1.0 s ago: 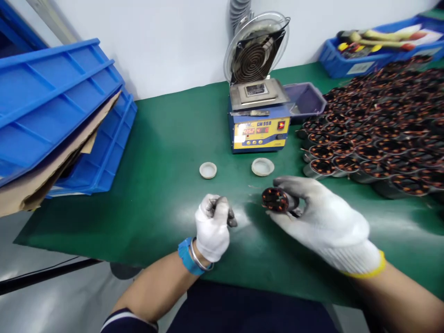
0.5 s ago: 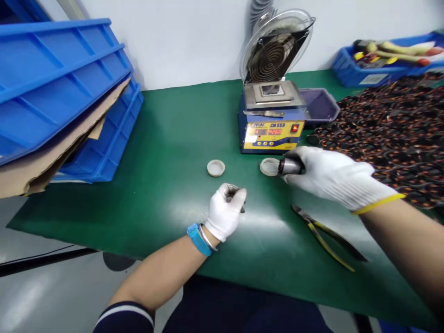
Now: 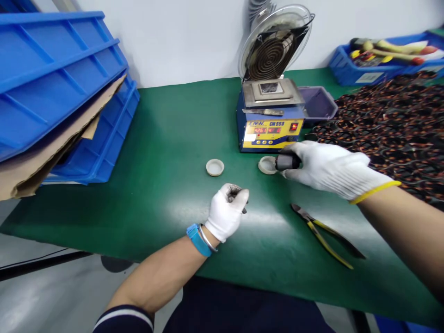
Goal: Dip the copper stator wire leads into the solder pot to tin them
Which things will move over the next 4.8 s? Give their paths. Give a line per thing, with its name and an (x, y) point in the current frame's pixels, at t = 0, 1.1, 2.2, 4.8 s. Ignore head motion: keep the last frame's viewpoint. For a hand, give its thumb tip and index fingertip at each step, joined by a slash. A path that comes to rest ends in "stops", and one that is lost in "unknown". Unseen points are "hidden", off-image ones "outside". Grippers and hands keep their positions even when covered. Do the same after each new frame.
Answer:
left hand: (248, 190)/(241, 196) (253, 186)/(243, 191) (253, 184)/(244, 188) (256, 192)/(263, 203)
right hand: (282, 169)/(281, 151) (278, 37)/(290, 43) unknown

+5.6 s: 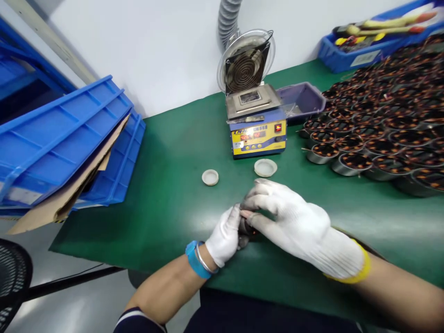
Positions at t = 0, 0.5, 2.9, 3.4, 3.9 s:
copper-wound stator: (248, 225) (243, 232) (280, 158) (274, 119) (257, 75)
left hand: (241, 201)/(249, 222) (243, 201)/(255, 215) (256, 213)/(250, 219) (257, 213)/(255, 204) (256, 210)/(255, 201)
right hand: (245, 208)/(245, 212) (242, 219)/(239, 226) (281, 167)/(282, 147) (274, 129)/(270, 117) (251, 74)/(271, 68)

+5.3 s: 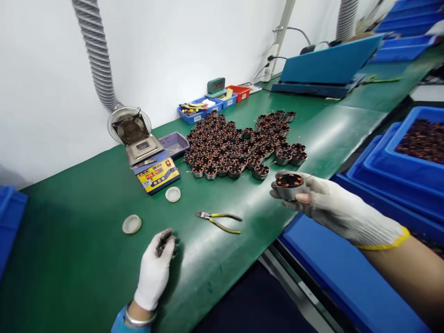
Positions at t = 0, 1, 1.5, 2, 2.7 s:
copper-wound stator: (290, 186) outside outside hidden hidden
shallow blue plastic tray: (343, 264) (343, 264) (343, 264) outside (421, 330)
right hand: (291, 194)/(279, 178) outside (365, 264)/(384, 249) (329, 289)/(324, 279) outside

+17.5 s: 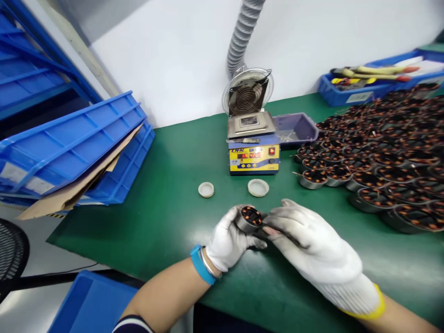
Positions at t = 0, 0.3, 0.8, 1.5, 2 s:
copper-wound stator: (250, 220) (256, 248) (265, 247) (260, 233) (265, 233)
left hand: (236, 206)/(251, 211) (233, 201)/(256, 235) (250, 221)/(268, 236) (273, 245)/(253, 201) (255, 222)/(243, 224)
right hand: (269, 225)/(267, 226) (265, 226)/(265, 233) (267, 228)/(269, 235) (271, 235)/(252, 211) (270, 232)/(255, 212)

